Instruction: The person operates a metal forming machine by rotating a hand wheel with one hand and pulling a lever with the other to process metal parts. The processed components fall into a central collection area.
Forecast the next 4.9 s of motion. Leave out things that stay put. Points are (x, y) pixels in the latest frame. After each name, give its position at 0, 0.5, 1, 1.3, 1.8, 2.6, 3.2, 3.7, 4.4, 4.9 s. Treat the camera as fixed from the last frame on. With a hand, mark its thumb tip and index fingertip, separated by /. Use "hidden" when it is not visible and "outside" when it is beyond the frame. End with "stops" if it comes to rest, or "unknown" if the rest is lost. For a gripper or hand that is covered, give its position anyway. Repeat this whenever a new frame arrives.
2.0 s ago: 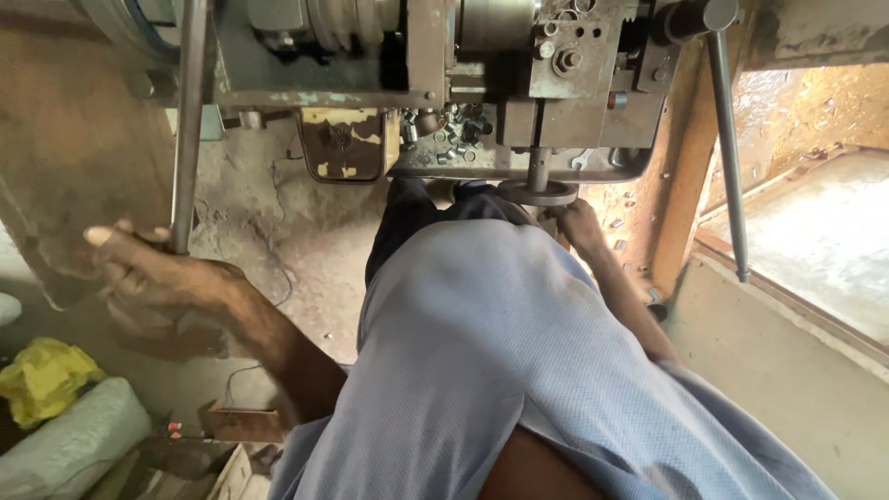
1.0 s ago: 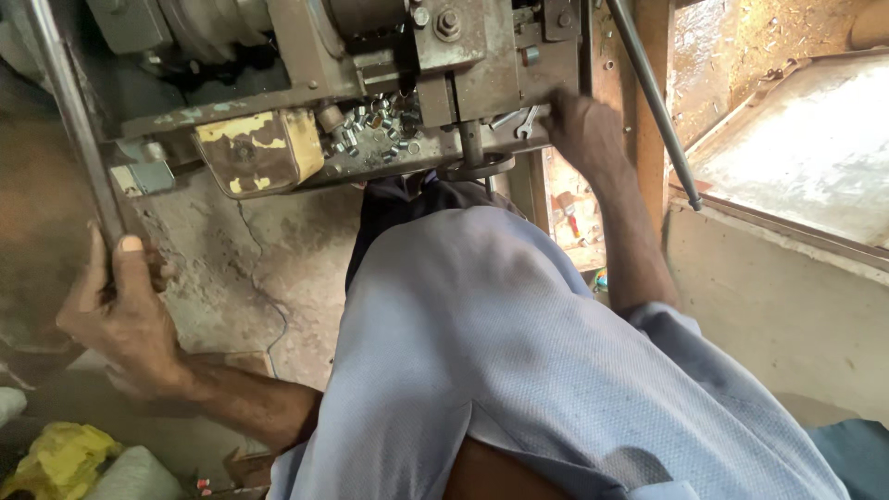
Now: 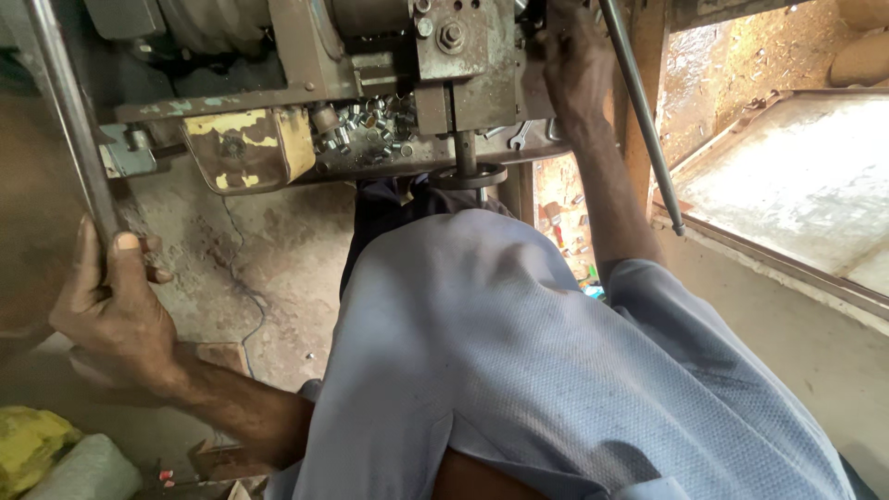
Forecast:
long steel lever: (74, 111) (72, 105) (65, 102) (64, 99) (62, 101) (86, 104) (91, 116) (103, 135) (103, 149) (95, 136)
left hand: (123, 236)/(89, 211) (125, 236)/(94, 211) (121, 237)/(98, 213) (122, 239)/(97, 217) (117, 237)/(94, 219) (133, 240)/(108, 222) (134, 229)/(108, 216) (138, 239)/(113, 221) stops
right hand: (554, 25)/(557, 1) (530, 44)/(533, 35) (516, 25)/(526, 42) (523, 34)/(528, 31) outside outside outside outside outside outside

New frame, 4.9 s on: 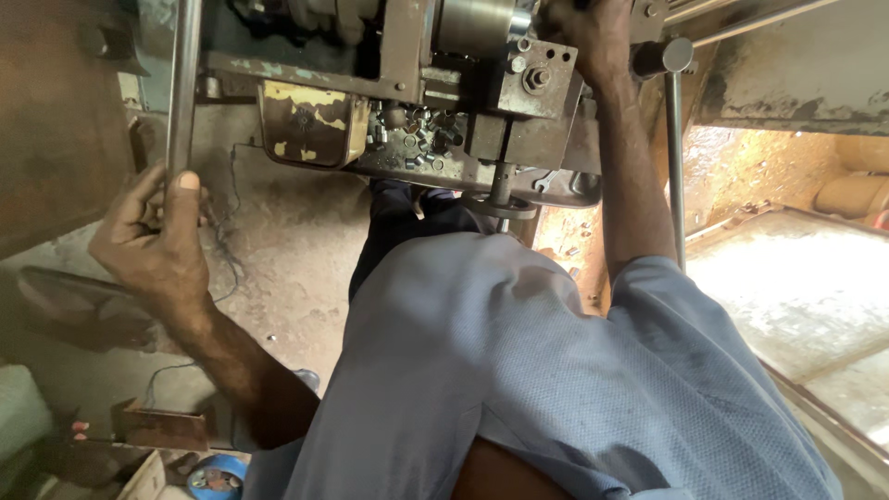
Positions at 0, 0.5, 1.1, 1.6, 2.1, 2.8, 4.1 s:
long steel lever: (185, 76) (182, 58) (186, 65) (181, 95) (140, 70) (148, 22) (142, 32)
round metal hand wheel: (500, 204) (500, 204) (500, 204) (500, 204) (500, 204) (511, 211) (515, 191)
left hand: (186, 186)/(167, 163) (180, 182)/(157, 164) (184, 179)/(160, 161) (81, 230)/(107, 222) outside (102, 266)/outside outside
right hand: (562, 1)/(566, 0) outside/(545, 6) (557, 3)/(558, 8) (557, 233)/(561, 237) (529, 257)/(530, 244) (462, 218)/(476, 217) (483, 231)/(479, 220)

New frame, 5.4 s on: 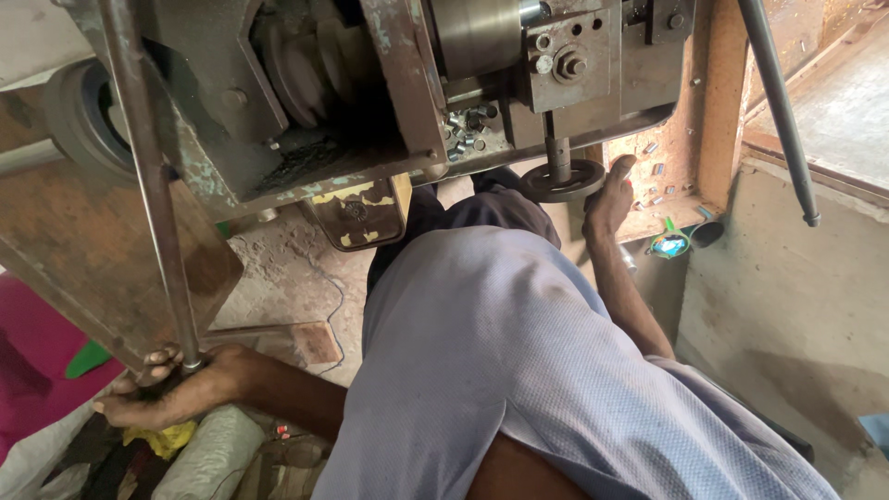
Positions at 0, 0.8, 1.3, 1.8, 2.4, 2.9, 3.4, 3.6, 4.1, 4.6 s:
long steel lever: (150, 167) (148, 174) (169, 171) (141, 176) (149, 178) (154, 179) (157, 182) (164, 189) (148, 182) (151, 181)
left hand: (122, 412)/(143, 375) (102, 404)/(132, 377) (179, 380)/(135, 399) (86, 412)/(126, 385) (105, 415)/(134, 381) (106, 407)/(140, 381) (115, 406)/(149, 384) (195, 393)/(135, 400) (98, 409)/(136, 384) (105, 410)/(136, 379)
right hand: (634, 159)/(596, 195) (591, 189)/(582, 189) (570, 185)/(571, 167) (553, 186)/(549, 171) (632, 166)/(591, 197) (612, 178)/(581, 198) (569, 214)/(557, 215) (540, 201)/(536, 187) (580, 195)/(566, 192) (626, 168)/(582, 179)

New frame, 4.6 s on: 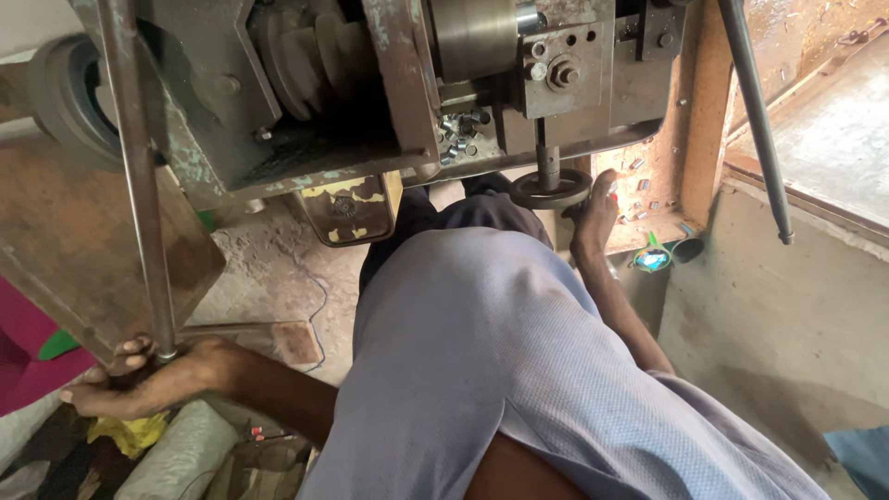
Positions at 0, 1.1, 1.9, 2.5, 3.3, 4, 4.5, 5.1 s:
right hand: (611, 176)/(569, 186) (564, 207)/(553, 211) (548, 190)/(548, 177) (620, 168)/(575, 193) (539, 192)/(536, 198) (519, 216)/(517, 210) (554, 196)/(539, 210) (621, 168)/(572, 179)

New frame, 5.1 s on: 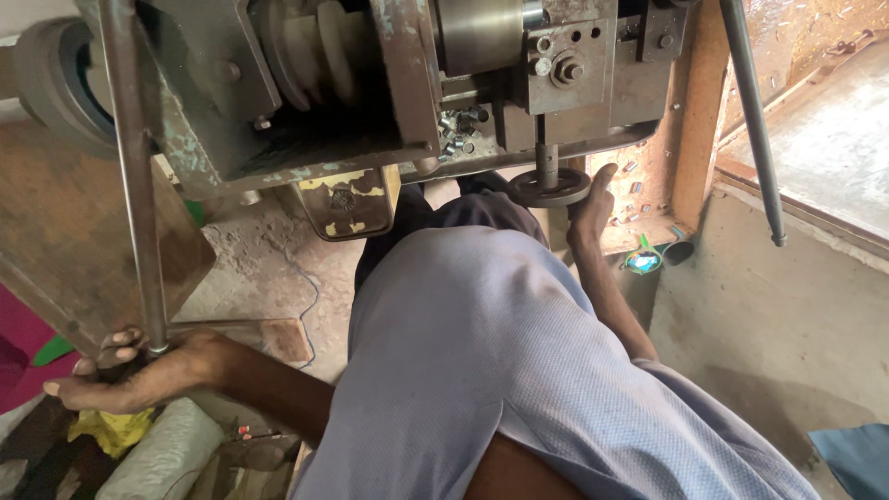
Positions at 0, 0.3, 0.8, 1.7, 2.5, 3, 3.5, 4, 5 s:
left hand: (62, 394)/(101, 361) (71, 399)/(106, 364) (79, 387)/(101, 357) (68, 388)/(97, 356) (75, 397)/(102, 357) (78, 394)/(104, 359) (151, 375)/(79, 367) (65, 391)/(86, 360) (71, 388)/(97, 356)
right hand: (616, 170)/(567, 179) (601, 178)/(563, 196) (562, 210)/(547, 213) (521, 203)/(520, 194) (613, 168)/(565, 179) (571, 194)/(560, 202) (534, 185)/(526, 185) (512, 211)/(519, 199) (616, 172)/(566, 186)

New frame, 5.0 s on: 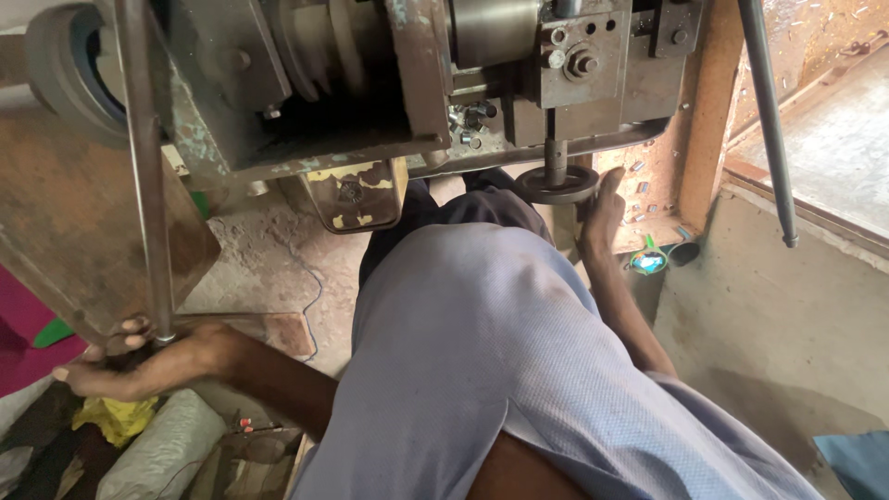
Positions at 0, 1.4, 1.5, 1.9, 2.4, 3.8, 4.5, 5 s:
right hand: (623, 169)/(572, 184) (524, 198)/(524, 188) (531, 207)/(529, 200) (627, 168)/(581, 183) (598, 175)/(567, 200) (523, 205)/(519, 195) (625, 166)/(573, 174) (517, 193)/(511, 186)

